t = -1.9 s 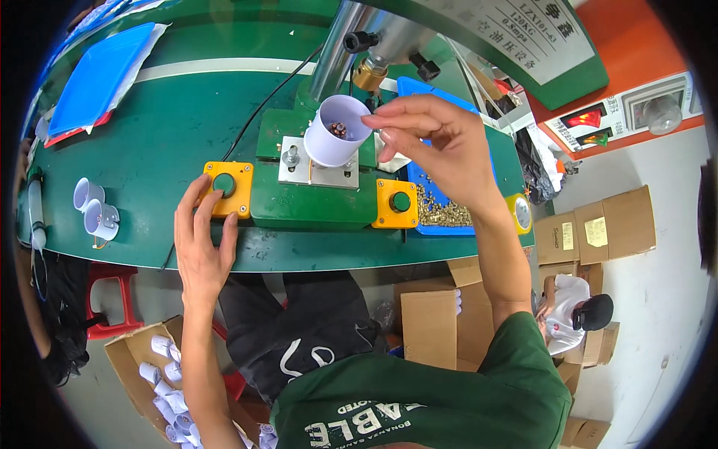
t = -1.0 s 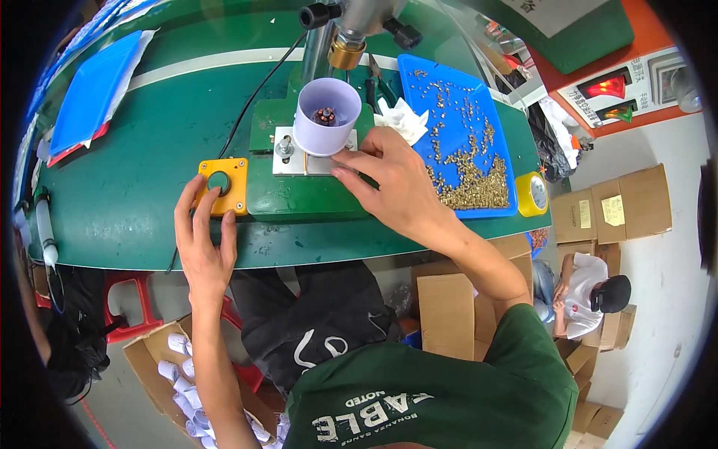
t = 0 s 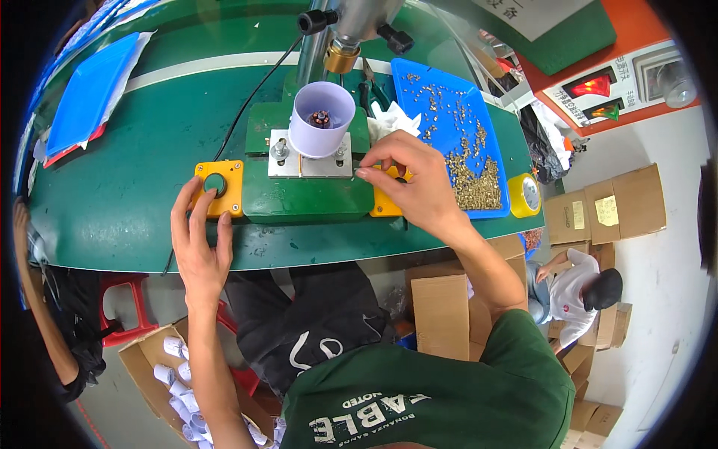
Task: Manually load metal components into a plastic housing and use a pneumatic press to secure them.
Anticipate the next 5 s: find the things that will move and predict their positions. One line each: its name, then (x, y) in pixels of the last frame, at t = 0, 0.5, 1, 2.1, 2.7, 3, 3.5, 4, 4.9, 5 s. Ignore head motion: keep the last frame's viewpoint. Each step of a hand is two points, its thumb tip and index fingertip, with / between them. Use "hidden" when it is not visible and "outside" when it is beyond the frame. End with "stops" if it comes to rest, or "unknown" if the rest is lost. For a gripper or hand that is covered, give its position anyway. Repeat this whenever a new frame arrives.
white plastic housing with wire: (321, 119) (321, 119) (321, 119) (321, 119) (321, 119) (321, 119) (310, 102) (121, 190) (93, 214) (93, 214)
small brass rivet: (357, 171) (364, 103) (324, 115) hidden hidden hidden hidden hidden hidden hidden
left hand: (218, 214)/(210, 189) (220, 215)/(210, 191) (222, 216)/(212, 193) (218, 208)/(212, 184) (229, 204)/(208, 163) (288, 178)/(244, 105) (337, 125)/(292, 78) (146, 187)/(107, 181) (182, 334)/(167, 341) (176, 340)/(161, 345)
right hand: (363, 174)/(366, 164) (377, 118)/(371, 104) (337, 112)/(336, 95) (394, 207)/(399, 187) (405, 152)/(403, 132) (393, 142)/(386, 132) (391, 140)/(391, 124) (405, 120)/(412, 108) (442, 172)/(440, 162) (437, 176)/(437, 166)

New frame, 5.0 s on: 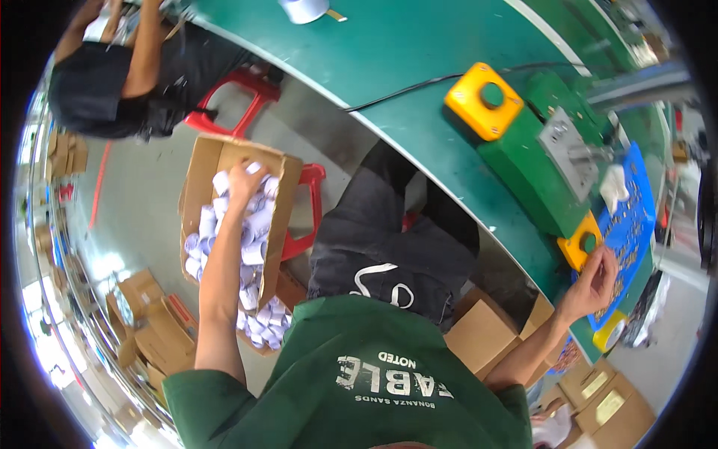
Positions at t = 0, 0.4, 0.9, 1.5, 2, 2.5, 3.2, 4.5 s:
white plastic housing with wire: (254, 169) (328, 61) (617, 113) (628, 116) (618, 145) (614, 150) stops
left hand: (266, 166)/(245, 158) (283, 51)/(300, 33) (607, 43)/(593, 37) (636, 63)/(604, 28) (579, 123)/(602, 68) (469, 94)/(468, 74) (465, 80)/(477, 68) (477, 102)/(489, 94)
right hand: (596, 255)/(601, 248) (590, 241)/(595, 240) (587, 238)/(593, 241) (589, 241)/(594, 241) (575, 237)/(590, 238) (565, 238)/(579, 236) (591, 257)/(597, 255) (632, 149)/(628, 141)

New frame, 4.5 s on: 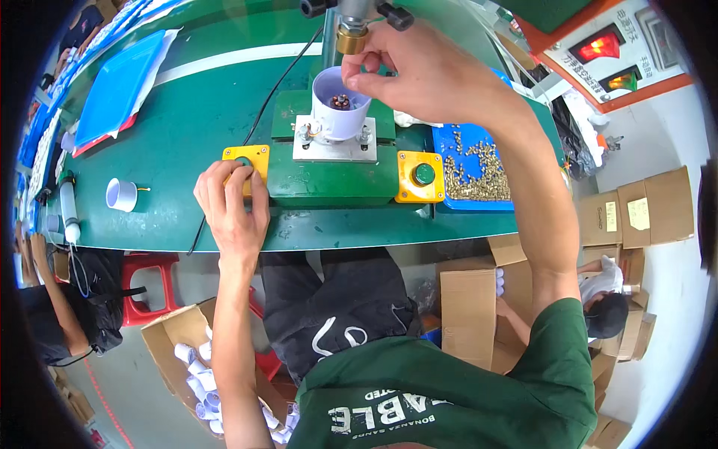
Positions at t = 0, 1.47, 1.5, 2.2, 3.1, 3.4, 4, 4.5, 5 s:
left hand: (253, 176)/(247, 167) (257, 167)/(250, 158) (257, 166)/(250, 158) (259, 167)/(252, 156) (258, 176)/(251, 167) (255, 174)/(251, 167) (259, 178)/(252, 170) (249, 173)/(241, 168) (263, 172)/(242, 151)
right hand: (365, 79)/(361, 76) (344, 269)/(345, 261) (343, 270)/(344, 262) (330, 268)/(332, 267) (364, 85)/(371, 80) (358, 92)/(362, 81) (395, 100)/(397, 87) (422, 195)/(427, 174) (464, 179)/(468, 166)

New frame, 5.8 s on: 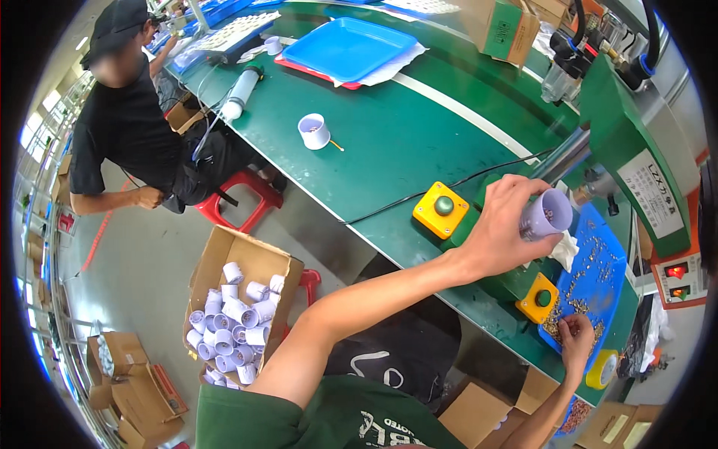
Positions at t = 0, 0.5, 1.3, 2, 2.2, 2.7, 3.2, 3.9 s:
white plastic housing with wire: (545, 216) (461, 214) (347, 145) (333, 138) (333, 138) hidden hidden hidden
white plastic housing with wire: hidden hidden hidden hidden (237, 273) (225, 241) (460, 178) (533, 189)
left hand: (549, 237)/(547, 188) (470, 230)/(450, 185) (358, 165)/(349, 131) (257, 279)/(237, 266) (251, 277)/(234, 261) (238, 240)/(215, 220) (444, 192)/(437, 134) (515, 142)/(514, 141)
right hand: (562, 324)/(566, 324) (563, 324)/(566, 322) (569, 315)/(572, 318) (566, 309)/(568, 308) (561, 310)/(563, 309) (564, 309)/(566, 306) (560, 308)/(563, 304) (560, 305)/(564, 300)

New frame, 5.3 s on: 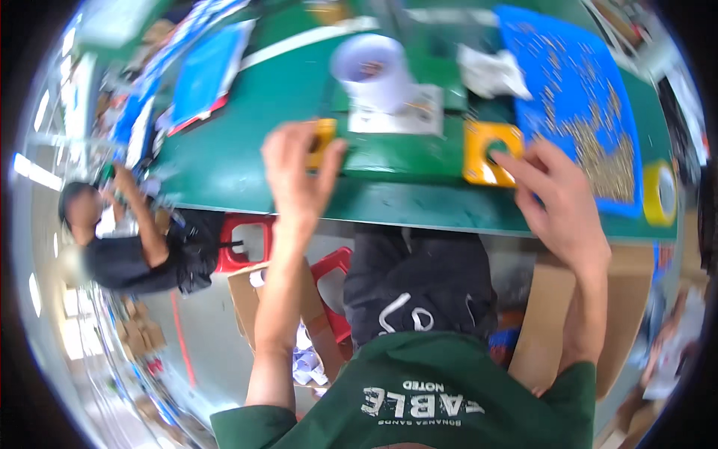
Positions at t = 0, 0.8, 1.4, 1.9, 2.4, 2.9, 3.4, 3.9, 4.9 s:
white plastic housing with wire: (371, 72) (371, 72) (371, 72) (371, 72) (371, 72) (371, 72) (371, 72) (384, 75) (213, 165)
small brass rivet: hidden hidden (430, 50) (401, 65) (406, 66) hidden hidden hidden hidden
left hand: (337, 142)/(317, 121) (347, 157)/(317, 141) (341, 161)/(310, 141) (344, 160)/(311, 140) (340, 160)/(309, 137) (345, 161)/(325, 147) (335, 160)/(317, 146) (388, 104)/(333, 45) (227, 154)/(206, 157)
right hand: (528, 189)/(508, 159) (549, 166)/(533, 133) (442, 51)/(432, 17) (409, 55)/(387, 23) (407, 58)/(398, 35) (517, 173)/(519, 149) (512, 176)/(517, 154) (560, 166)/(565, 150) (575, 151)/(577, 150)

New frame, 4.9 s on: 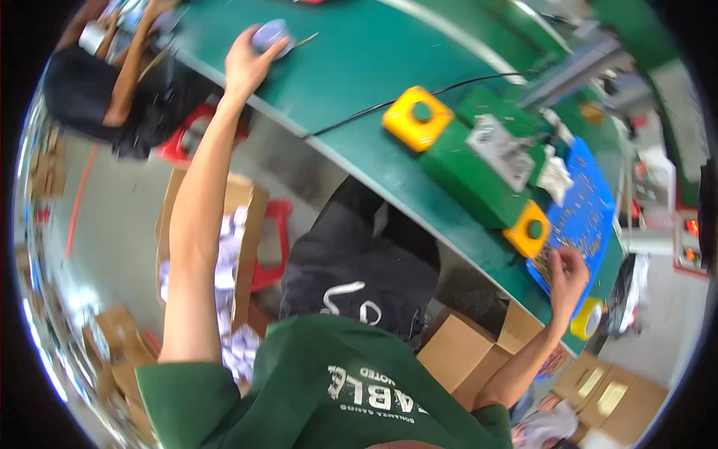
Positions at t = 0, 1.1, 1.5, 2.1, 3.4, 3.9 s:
white plastic housing with wire: (271, 39) (287, 37) stops
white plastic housing with wire: hidden (214, 177) (429, 77) (523, 93) (538, 131) (538, 131)
left hand: (285, 41)/(258, 27) (222, 192)/(216, 159) (397, 50)/(416, 44) (508, 46)/(509, 39) (403, 116)/(411, 102) (399, 124)/(412, 103)
right hand: (555, 253)/(556, 254) (558, 250)/(560, 246) (551, 243)/(554, 242) (552, 244)/(555, 239) (530, 261)/(535, 231) (535, 255)/(536, 232)

